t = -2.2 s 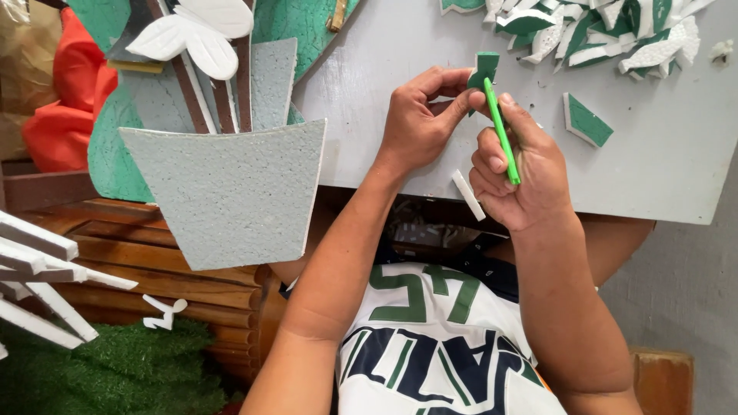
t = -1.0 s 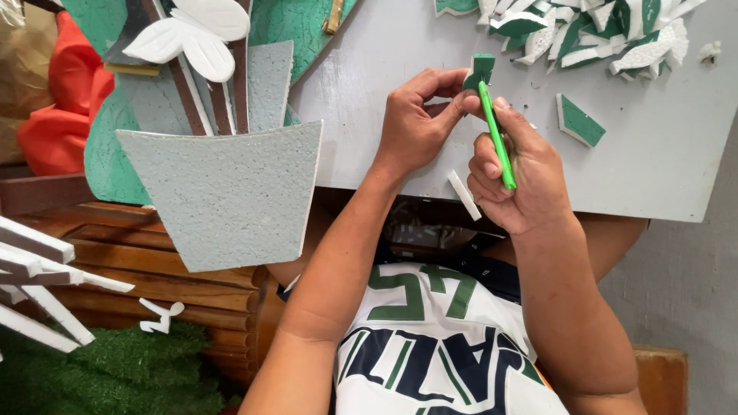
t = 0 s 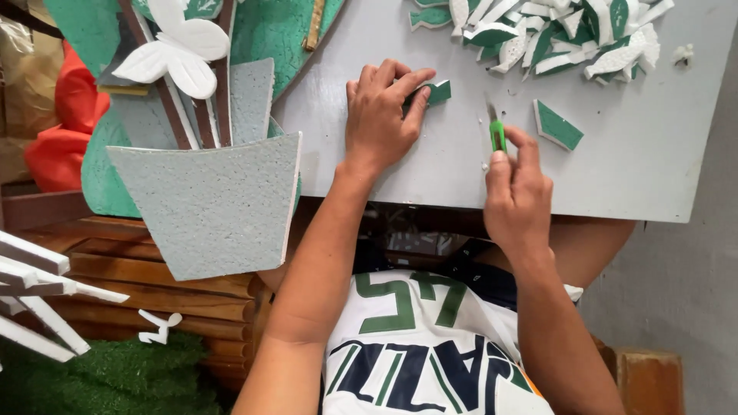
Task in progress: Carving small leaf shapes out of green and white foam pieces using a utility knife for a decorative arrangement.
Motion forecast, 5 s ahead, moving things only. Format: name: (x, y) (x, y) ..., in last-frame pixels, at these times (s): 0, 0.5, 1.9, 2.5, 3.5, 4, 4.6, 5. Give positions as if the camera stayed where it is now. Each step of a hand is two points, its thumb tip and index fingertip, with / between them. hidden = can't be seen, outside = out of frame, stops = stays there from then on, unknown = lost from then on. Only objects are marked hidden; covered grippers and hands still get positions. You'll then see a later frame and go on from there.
green utility knife: (498, 138) (459, 114) (453, 115) (473, 132) (453, 129) (456, 119) (454, 119) (455, 129)
left hand: (426, 92)/(433, 75) (425, 89)/(442, 83) (426, 91)/(445, 83) (428, 100)/(430, 83) stops
right hand: (502, 157)/(500, 133) (459, 145)/(466, 101) (454, 148)/(458, 103) (468, 154)/(483, 111) (453, 143)/(459, 103) (457, 130)/(457, 93) (456, 132)/(453, 93) (457, 141)/(456, 100)

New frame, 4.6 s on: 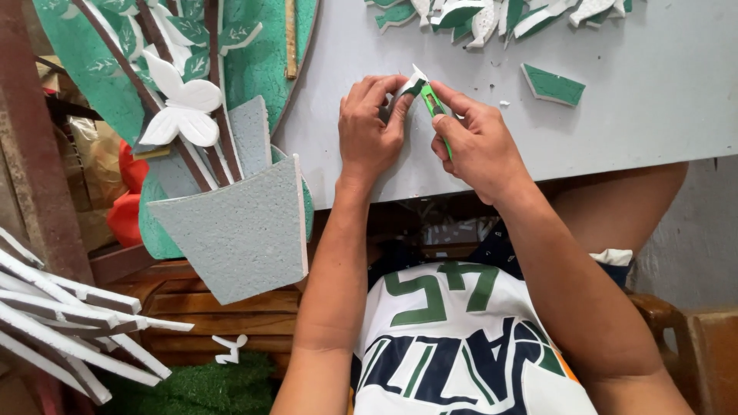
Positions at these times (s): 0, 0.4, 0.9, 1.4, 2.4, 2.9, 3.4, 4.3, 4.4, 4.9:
green utility knife: (435, 107) (438, 116) (445, 61) (522, 140) (609, 74) (492, 121) (478, 129) (436, 111) (435, 112) (430, 105)
small green foam leaf piece: (411, 86) (409, 86) (411, 77) (396, 74) (391, 7) (392, 19) stops
green trapezoid foam piece: (552, 86) (552, 86) (552, 86) (552, 86) (552, 86) (451, 113) (412, 106) (413, 92) (413, 92) (411, 87)
left hand: (408, 95)/(407, 87) (407, 93)/(405, 83) (412, 94)/(409, 80) (397, 83)/(389, 66) (399, 29)/outside (469, 111)/(462, 98) (419, 112)/(408, 89) (415, 96)/(404, 80) stops
right hand: (437, 120)/(431, 82) (440, 128)/(435, 87) (412, 75)/(417, 69) (494, 161)/(485, 152) (563, 107)/(598, 58) (456, 150)/(470, 117) (480, 150)/(475, 118) (438, 133)/(431, 95) stops

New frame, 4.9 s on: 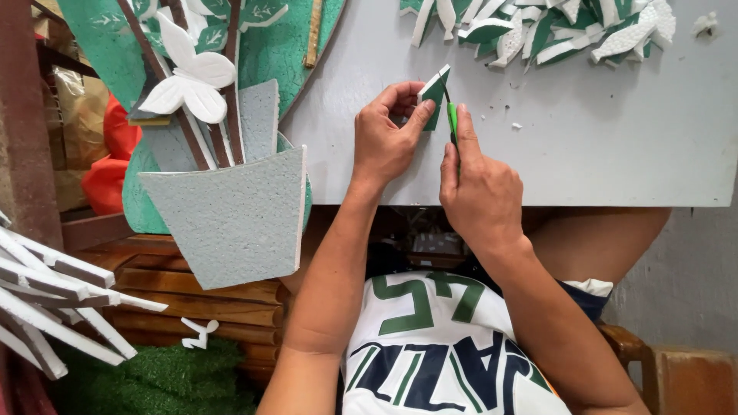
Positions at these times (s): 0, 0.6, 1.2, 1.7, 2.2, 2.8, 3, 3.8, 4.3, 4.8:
green utility knife: (452, 118) (450, 112) (449, 117) (445, 116) (447, 126) (443, 124) (443, 123) (444, 138) (441, 139) (436, 136)
left hand: (433, 103)/(427, 88) (430, 102)/(426, 89) (429, 106)/(428, 94) (428, 105)/(426, 94) (426, 110)/(421, 92) (427, 110)/(421, 92) (428, 111)/(423, 93) (421, 116)/(418, 92) stops
right hand: (452, 150)/(456, 107) (455, 145)/(458, 107) (455, 147)/(455, 110) (452, 142)/(446, 123) (455, 153)/(449, 126) (452, 153)/(449, 122) (449, 149)/(449, 119) (449, 152)/(447, 162) (452, 154)/(451, 176) (446, 152)/(441, 174)

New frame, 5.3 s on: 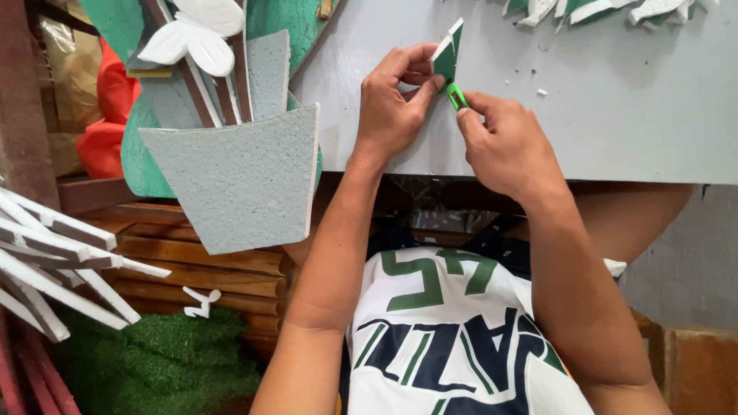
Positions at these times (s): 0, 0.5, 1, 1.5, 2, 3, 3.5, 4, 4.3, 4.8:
green utility knife: (457, 97) (512, 124) (467, 126) (467, 122) (463, 120) (463, 122) (459, 116) (463, 128) (517, 94) (514, 186)
green trapezoid foam piece: (445, 56) (434, 47) (433, 38) (432, 41) (432, 44) (431, 46) (433, 44) (428, 45) (425, 44) (419, 57)
curved white foam offcut: hidden hidden hidden hidden hidden hidden hidden (452, 31) (452, 31) (476, 189)
left hand: (440, 79)/(437, 50) (437, 63)/(422, 38) (440, 64)/(416, 33) (438, 68)/(430, 43) (437, 68)/(428, 46) (438, 70)/(428, 43) (439, 70)/(427, 40) (437, 68)/(422, 35) (434, 62)/(407, 16) (427, 62)/(396, 50)
right hand: (469, 115)/(469, 139) (514, 124)/(493, 112) (472, 114)/(446, 104) (473, 109)/(443, 97) (468, 105)/(441, 97) (465, 110)/(439, 100) (462, 103)/(435, 92) (466, 115)/(441, 105) (519, 99)/(509, 89) (495, 205)/(498, 204)

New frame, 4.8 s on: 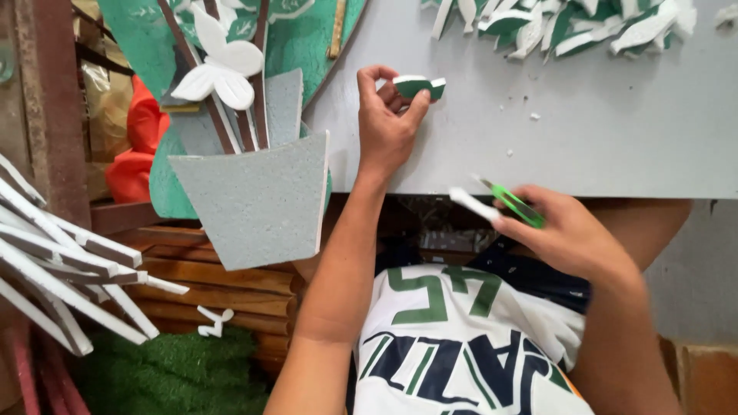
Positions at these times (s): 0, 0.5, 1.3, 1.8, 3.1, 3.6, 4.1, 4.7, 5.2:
green utility knife: (512, 203) (479, 122) (464, 123) (463, 120) (506, 181) (478, 93) (455, 108) stops
green trapezoid foam piece: (419, 88) (438, 98) (439, 94) (438, 97) (438, 88) (430, 77) (434, 82) stops
small green and white foam chip: hidden hidden hidden hidden (461, 93) (450, 162) hidden hidden hidden
left hand: (426, 92)/(397, 82) (442, 95)/(446, 85) (441, 94)/(449, 79) (443, 98)/(448, 83) (436, 95)/(442, 74) (429, 93)/(423, 65) (434, 95)/(428, 75) (435, 97)/(431, 77) (438, 96)/(434, 80)
right hand: (495, 221)/(498, 220) (475, 140)/(484, 101) (465, 142)/(470, 105) (464, 144)/(470, 106) (513, 200)/(503, 172) (477, 108)/(472, 95) (451, 129)/(459, 88) stops

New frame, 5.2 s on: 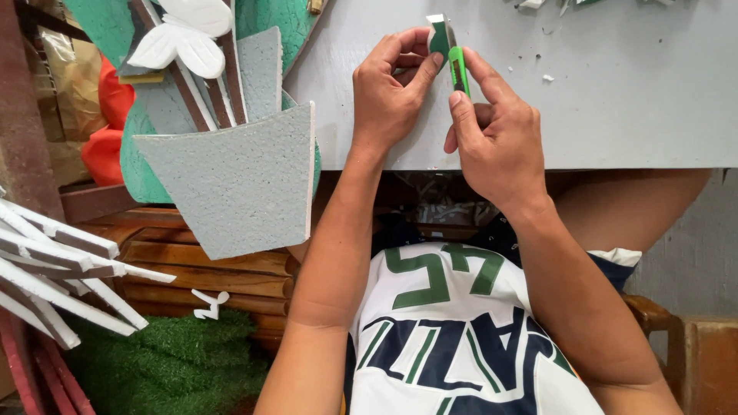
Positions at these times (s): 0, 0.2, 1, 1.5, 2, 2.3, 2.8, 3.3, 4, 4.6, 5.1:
green utility knife: (459, 73) (473, 61) (456, 73) (465, 81) (470, 73) (470, 71) (508, 73) (481, 103) (477, 106) (477, 97) (474, 102)
right hand: (455, 97)/(461, 49) (471, 85)/(473, 47) (458, 100)/(456, 58) (468, 103)/(463, 64) (475, 88)/(470, 98) (478, 88)/(480, 100) (528, 98)/(501, 78) (489, 89)/(454, 73) (480, 92)/(446, 76) (480, 82)/(443, 69) (478, 87)/(441, 69)

